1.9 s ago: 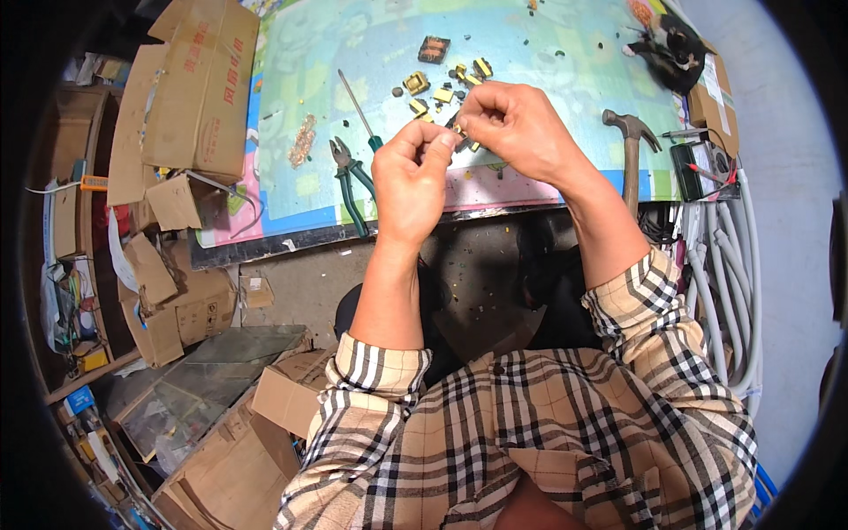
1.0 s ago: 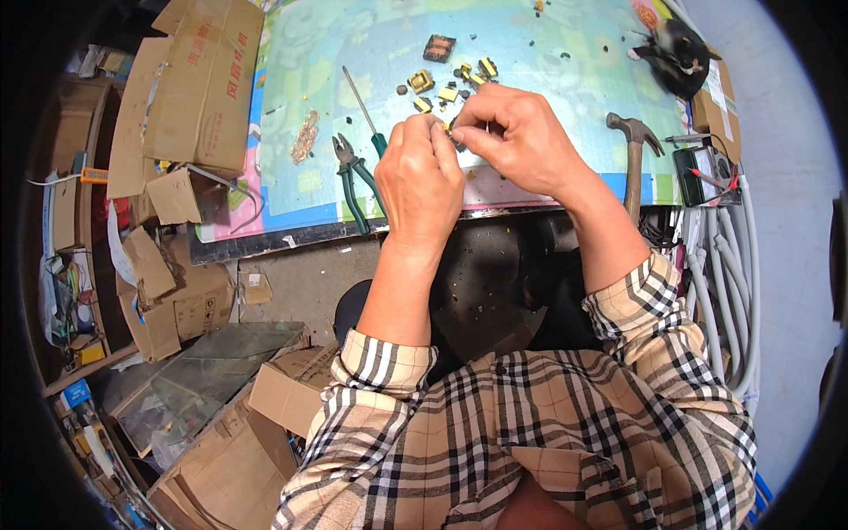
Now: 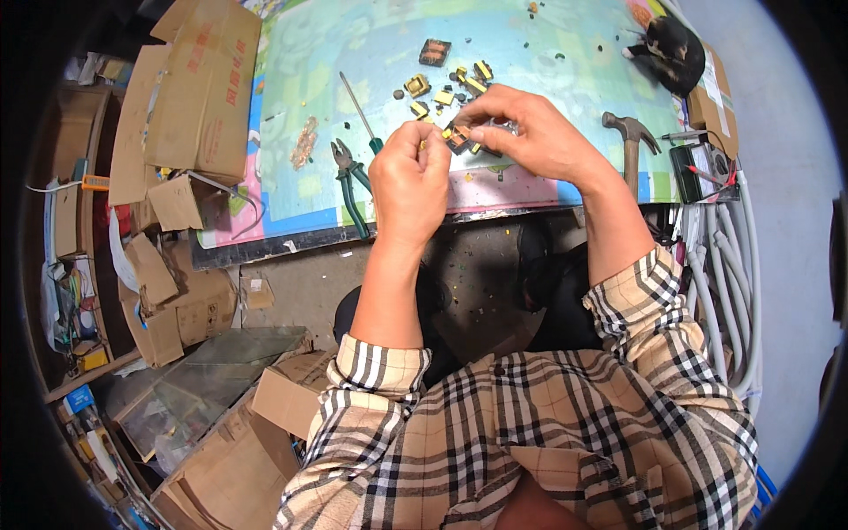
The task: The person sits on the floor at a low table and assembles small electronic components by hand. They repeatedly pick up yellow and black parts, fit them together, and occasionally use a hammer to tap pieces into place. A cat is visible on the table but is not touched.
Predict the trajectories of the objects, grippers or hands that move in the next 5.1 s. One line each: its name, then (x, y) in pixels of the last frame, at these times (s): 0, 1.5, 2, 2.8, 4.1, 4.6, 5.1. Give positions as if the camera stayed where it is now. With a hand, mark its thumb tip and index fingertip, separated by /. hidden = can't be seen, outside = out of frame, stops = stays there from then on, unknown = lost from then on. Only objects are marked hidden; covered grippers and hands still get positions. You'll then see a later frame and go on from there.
small yellow and black transformer bobbin: (449, 134) (460, 135) (459, 136) (458, 139) (443, 134) (411, 162) (435, 154)
left hand: (437, 132)/(438, 141) (444, 143)/(450, 156) (440, 138)/(451, 149) (444, 143)/(446, 141) (412, 136)/(415, 153) (394, 132)/(400, 148) (398, 129)/(406, 139)
right hand: (478, 130)/(470, 125) (472, 136)/(474, 137) (462, 138)/(459, 135) (476, 133)/(472, 130) (469, 127)/(466, 122) (471, 130)/(465, 127) (504, 74)/(498, 76)

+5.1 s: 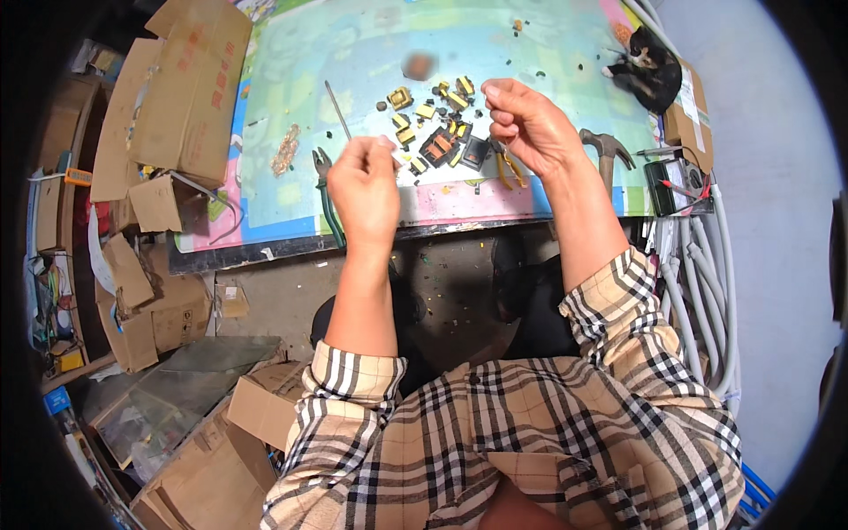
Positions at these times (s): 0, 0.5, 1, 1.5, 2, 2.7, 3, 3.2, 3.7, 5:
thin copper wire bundle: (395, 150) (430, 148) (441, 154) (452, 159) (406, 167) (424, 159) (431, 156) (430, 160) (430, 162) (446, 152)
small yellow and black transformer bobbin: (417, 166) (403, 167) (390, 169) stops
left hand: (382, 140)/(389, 150) (399, 134)/(416, 137) (356, 124)/(373, 127) (457, 165)/(458, 185) (398, 128)/(416, 139) (420, 138)/(430, 143) (391, 121)/(452, 125) (392, 125)/(452, 125) (423, 151)/(448, 126) (443, 169)/(450, 151)
right hand: (488, 90)/(482, 92) (448, 131)/(445, 134) (428, 191)/(426, 193) (451, 144)/(453, 147) (454, 125)/(454, 128) (436, 149)/(438, 147) (443, 137)/(440, 145) (442, 137)/(438, 142) (443, 144)/(439, 145) (450, 130)/(446, 136)

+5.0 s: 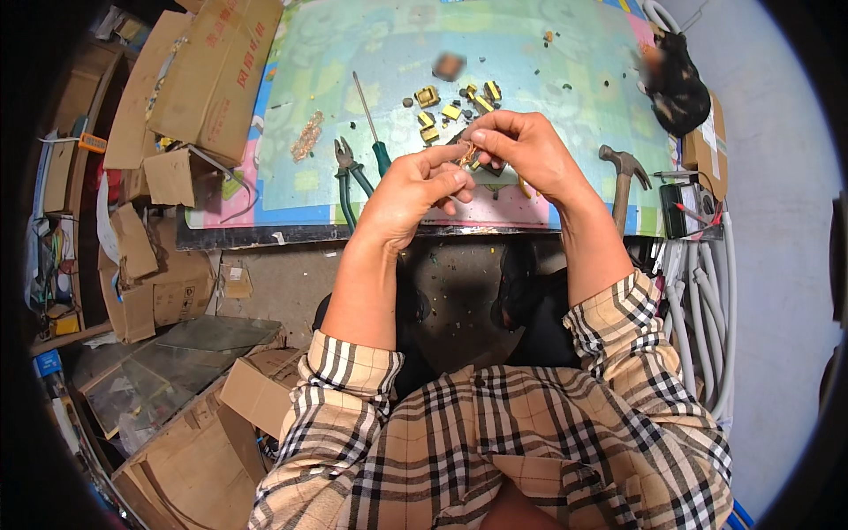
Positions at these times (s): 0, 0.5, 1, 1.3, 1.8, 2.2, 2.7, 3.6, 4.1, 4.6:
thin copper wire bundle: (468, 156) (467, 147) (458, 152) (469, 147) (461, 159) (478, 147) (473, 144) (465, 144) (471, 137) (475, 132)
left hand: (464, 173)/(471, 156) (455, 163)/(455, 158) (454, 164)/(460, 176) (460, 167)/(461, 164) (454, 162)/(461, 180) (467, 167)/(459, 167) (464, 165)/(460, 145) (450, 156)/(452, 146) (452, 153)/(450, 149) (458, 158)/(458, 151)
right hand: (474, 134)/(469, 141) (474, 131)/(488, 151) (474, 140)/(462, 140) (480, 131)/(491, 149) (470, 150)/(459, 149) (475, 132)/(482, 154) (485, 120)/(489, 139) (477, 128)/(475, 137) (477, 146)/(468, 116) (478, 142)/(466, 119)

